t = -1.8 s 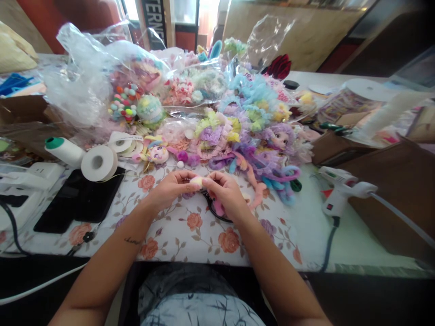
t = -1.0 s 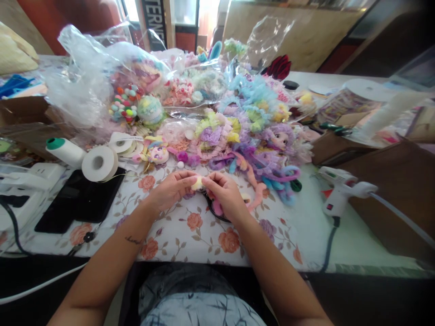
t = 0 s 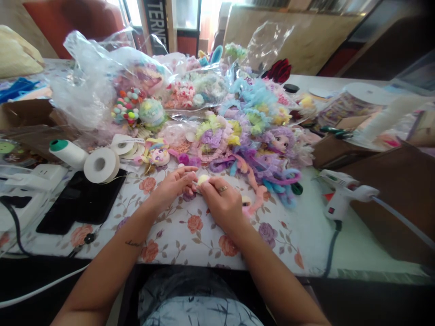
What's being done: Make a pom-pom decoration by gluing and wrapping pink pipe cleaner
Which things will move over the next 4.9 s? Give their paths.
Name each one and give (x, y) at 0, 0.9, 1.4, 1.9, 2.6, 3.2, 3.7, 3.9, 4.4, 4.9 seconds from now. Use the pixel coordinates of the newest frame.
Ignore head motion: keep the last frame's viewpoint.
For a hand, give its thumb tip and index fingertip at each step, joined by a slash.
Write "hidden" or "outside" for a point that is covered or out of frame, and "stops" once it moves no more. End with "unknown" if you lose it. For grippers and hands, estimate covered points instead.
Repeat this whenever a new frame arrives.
pink and yellow fuzzy pipe cleaner: (202, 181) (193, 178) (193, 178) (183, 169) (127, 146) (185, 179) stops
white hot glue gun: (345, 190) (345, 190) (345, 190) (345, 190) (345, 190) (345, 190) (345, 190) (354, 191) (347, 181) (221, 196)
black scissors: (213, 208) (213, 208) (213, 208) (213, 208) (213, 208) (217, 203) (220, 197) (220, 197) (220, 197) hidden
left hand: (196, 172)/(198, 170) (194, 174)/(194, 171) (193, 173)/(193, 174) (179, 161)/(177, 162) (112, 145)/(119, 140) (188, 172)/(183, 175) (190, 173)/(185, 176) (188, 173)/(186, 174) (185, 169)/(181, 172) (187, 170)/(182, 178)
right hand: (203, 186)/(202, 190) (198, 191)/(190, 187) (196, 193)/(188, 189) (191, 201)/(181, 197) (257, 169)/(255, 162) (226, 209)/(223, 198) (338, 205)/(352, 208) (335, 201)/(352, 205) (306, 188)/(303, 187) (216, 208)/(212, 210)

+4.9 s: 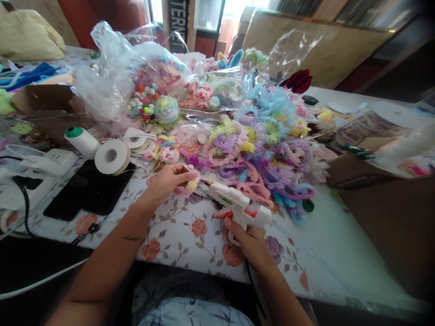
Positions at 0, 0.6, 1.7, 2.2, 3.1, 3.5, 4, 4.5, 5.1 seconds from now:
right hand: (224, 216)/(219, 216) (222, 218)/(219, 223) (225, 217)/(223, 224) (225, 217)/(224, 225) (224, 217)/(224, 226) (225, 217)/(224, 224) (223, 219)/(225, 232) (225, 218)/(225, 228) (224, 219)/(226, 233)

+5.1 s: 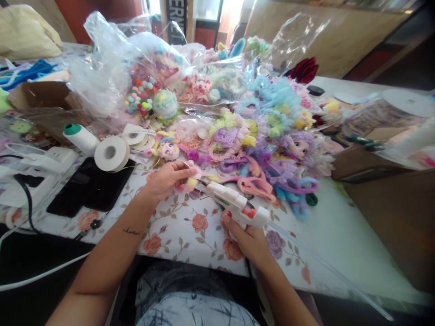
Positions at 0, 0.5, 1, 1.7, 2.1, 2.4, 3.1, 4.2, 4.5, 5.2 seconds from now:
white hot glue gun: (237, 205) (239, 203) (240, 204) (242, 202) (243, 203) (243, 202) (239, 205) (272, 206) (430, 232) (373, 211)
left hand: (200, 170)/(194, 173) (199, 171)/(195, 173) (200, 171)/(196, 174) (199, 171)/(195, 173) (200, 172)/(196, 173) (199, 171)/(195, 173) (199, 170)/(196, 173) (192, 164)/(187, 164) (196, 168)/(191, 165) (197, 165)/(193, 164)
right hand: (224, 214)/(226, 227) (225, 213)/(225, 223) (225, 214)/(226, 224) (227, 212)/(226, 222) (227, 211)/(226, 221) (227, 211)/(226, 221) (224, 214)/(226, 226) (245, 213)/(237, 209) (360, 225)/(352, 224) (344, 225)/(343, 238)

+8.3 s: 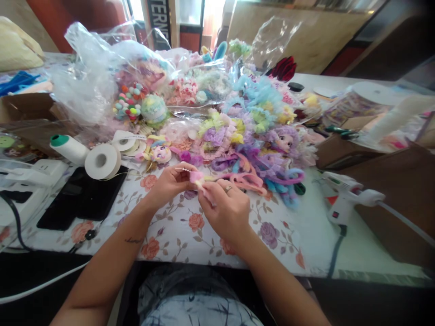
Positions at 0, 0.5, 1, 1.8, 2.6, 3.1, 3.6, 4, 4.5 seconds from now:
pink and yellow fuzzy pipe cleaner: (197, 178) (197, 180) (199, 181) (200, 182) (200, 186) (202, 185) (204, 184) (203, 182) (201, 185)
right hand: (203, 186)/(202, 191) (205, 194)/(200, 186) (205, 190)/(204, 186) (207, 188)/(205, 189) (206, 196)/(202, 195) (209, 188)/(208, 193) (208, 186)/(213, 194) (207, 184)/(215, 196) (203, 195)/(201, 196)

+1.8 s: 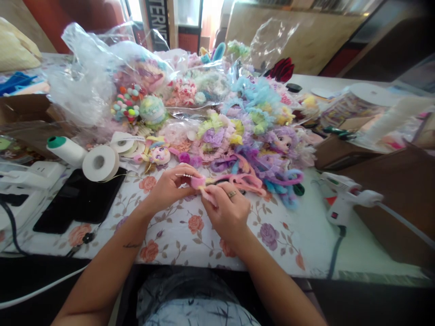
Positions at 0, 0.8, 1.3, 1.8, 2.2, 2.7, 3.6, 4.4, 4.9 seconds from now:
left hand: (202, 192)/(202, 178) (200, 194)/(200, 182) (201, 193)/(201, 183) (199, 191)/(199, 182) (199, 190)/(201, 180) (197, 190)/(198, 180) (199, 189)/(199, 181) (199, 183)/(198, 181) (202, 188)/(201, 186)
right hand: (206, 190)/(204, 191) (206, 198)/(201, 197) (208, 190)/(207, 195) (207, 188)/(213, 196) (206, 186)/(214, 197) (202, 197)/(200, 198) (207, 186)/(212, 195) (201, 184)/(206, 190) (202, 187)/(208, 195)

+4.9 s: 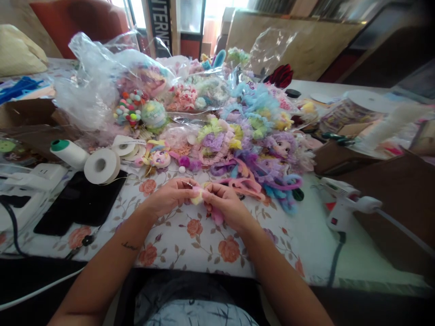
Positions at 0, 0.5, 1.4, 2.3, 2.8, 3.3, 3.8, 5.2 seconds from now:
pink and yellow fuzzy pipe cleaner: (198, 196) (199, 194) (198, 194) (196, 193) (203, 192) stops
left hand: (201, 192)/(200, 190) (203, 189)/(201, 191) (202, 192)/(200, 191) (198, 181)/(200, 184) (197, 177)/(202, 179) (200, 188)/(205, 174) (201, 188)/(204, 181) (201, 186)/(202, 182)
right hand: (201, 191)/(206, 199) (203, 188)/(206, 192) (200, 192)/(206, 196) (200, 193)/(201, 190) (198, 196)/(202, 190) (201, 192)/(206, 188) (200, 193)/(203, 187) (209, 185)/(207, 190)

